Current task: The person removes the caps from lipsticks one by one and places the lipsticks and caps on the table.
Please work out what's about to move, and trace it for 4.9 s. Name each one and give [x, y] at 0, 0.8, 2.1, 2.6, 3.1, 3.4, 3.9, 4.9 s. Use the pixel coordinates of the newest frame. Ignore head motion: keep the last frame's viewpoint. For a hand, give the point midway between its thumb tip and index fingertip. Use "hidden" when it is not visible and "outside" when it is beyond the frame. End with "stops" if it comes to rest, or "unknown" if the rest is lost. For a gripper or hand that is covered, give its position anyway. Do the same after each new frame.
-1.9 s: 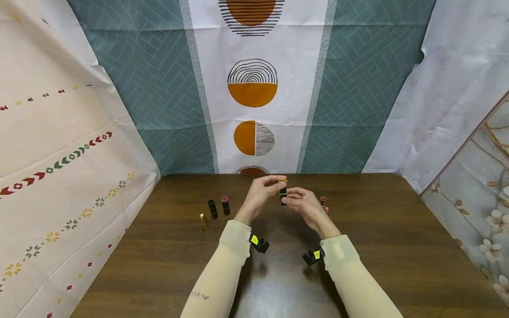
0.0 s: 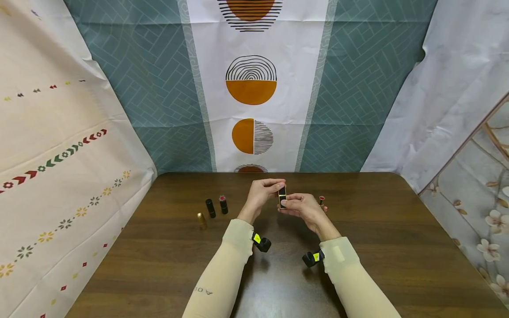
square black and gold lipstick cap: [282, 190] hidden [283, 198] [285, 200] [286, 202] stops
square black and gold lipstick: [282, 201] [284, 208] [295, 196] [295, 196] [295, 199] [294, 200] [294, 204] [294, 205]
right hand: [280, 201] [282, 208] [292, 197] [293, 197] [294, 199] [294, 203] [296, 205] [288, 193]

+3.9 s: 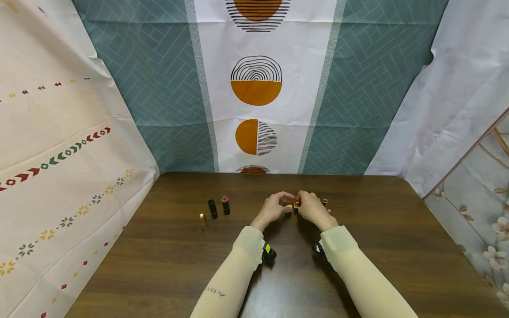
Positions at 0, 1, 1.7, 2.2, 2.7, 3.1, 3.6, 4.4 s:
black lipstick cap with pink top: [225, 201] [225, 201] [225, 201] hidden hidden hidden hidden [244, 204]
red lipstick in round black tube: [227, 210] [227, 210] [227, 210] hidden hidden hidden hidden [248, 212]
left hand: [292, 204] [282, 197] [268, 195] [247, 188] [237, 190] [236, 193] [233, 197] [245, 193]
right hand: [299, 207] [291, 195] [274, 206] [262, 209] [257, 210] [253, 211] [249, 212] [247, 209]

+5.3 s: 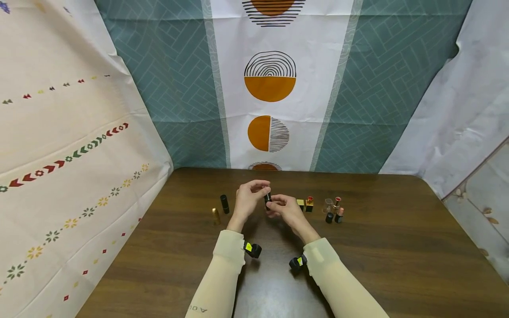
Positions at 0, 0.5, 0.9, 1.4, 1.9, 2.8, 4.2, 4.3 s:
black lipstick cap with pink top: [267, 193] [280, 197] [284, 196] stops
red lipstick in round black tube: [269, 203] [280, 207] [284, 206] [286, 204] stops
left hand: [268, 186] [280, 189] [284, 187] stops
right hand: [266, 201] [276, 204] [280, 203] [282, 201] stops

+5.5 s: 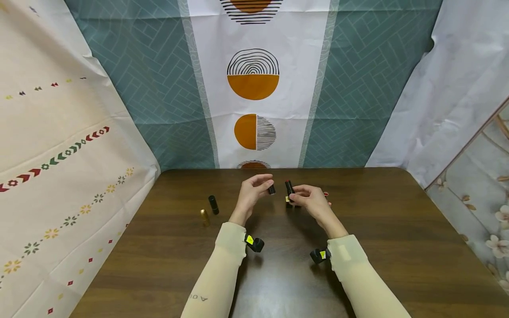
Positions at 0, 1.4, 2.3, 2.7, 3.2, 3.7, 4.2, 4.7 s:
black lipstick cap with pink top: [271, 188] [288, 204] [289, 207] [290, 208] stops
red lipstick in round black tube: [290, 192] [300, 199] [299, 206] stops
left hand: [270, 179] [291, 198] [294, 204] [294, 206] [294, 207] [294, 205] [286, 196] [273, 196]
right hand: [288, 192] [297, 202] [298, 209] [297, 210] [297, 210] [298, 209] [299, 200] [277, 204]

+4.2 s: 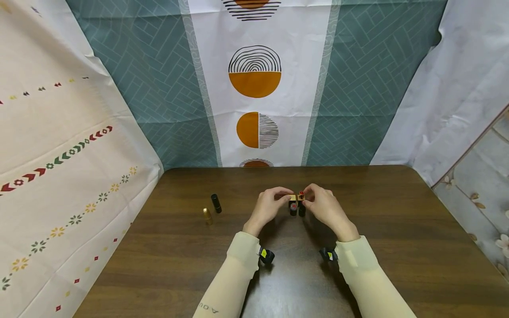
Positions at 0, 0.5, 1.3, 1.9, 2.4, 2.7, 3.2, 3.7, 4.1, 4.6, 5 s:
plain black lipstick cap: [215, 201] [215, 201] [215, 201] [215, 201] [215, 201] [215, 197] [215, 198] [218, 199] [229, 197] [239, 196] [248, 193]
slim black lipstick with gold tube: [218, 209] [218, 209] [218, 209] [218, 209] [218, 209] [218, 209] [218, 209] [223, 207] [232, 204] [244, 204] [252, 203]
left hand: [289, 195] [275, 194] [245, 183] [229, 186] [222, 194] [220, 195] [217, 195] [219, 190] [229, 186] [242, 185] [249, 181]
right hand: [302, 198] [279, 203] [265, 206] [257, 208] [252, 209] [249, 208] [245, 210] [242, 208] [242, 206] [244, 201] [248, 200]

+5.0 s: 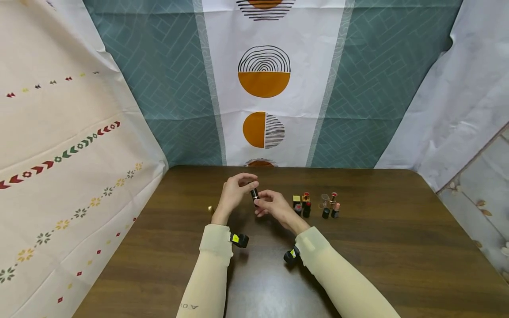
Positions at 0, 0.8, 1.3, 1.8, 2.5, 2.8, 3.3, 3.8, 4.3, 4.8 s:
plain black lipstick cap: [254, 193] [262, 188] [270, 188] [273, 188] [272, 187] [271, 187] [270, 188] [259, 177] [266, 183] [273, 186]
slim black lipstick with gold tube: [257, 202] [263, 198] [271, 199] [274, 199] [275, 199] [274, 199] [273, 199] [270, 203] [281, 191] [290, 187]
left hand: [255, 181] [263, 177] [272, 177] [273, 177] [270, 175] [269, 175] [268, 177] [258, 167] [265, 172] [274, 176]
right hand: [253, 199] [259, 196] [267, 194] [270, 194] [270, 196] [271, 196] [270, 196] [269, 205] [278, 194] [288, 188]

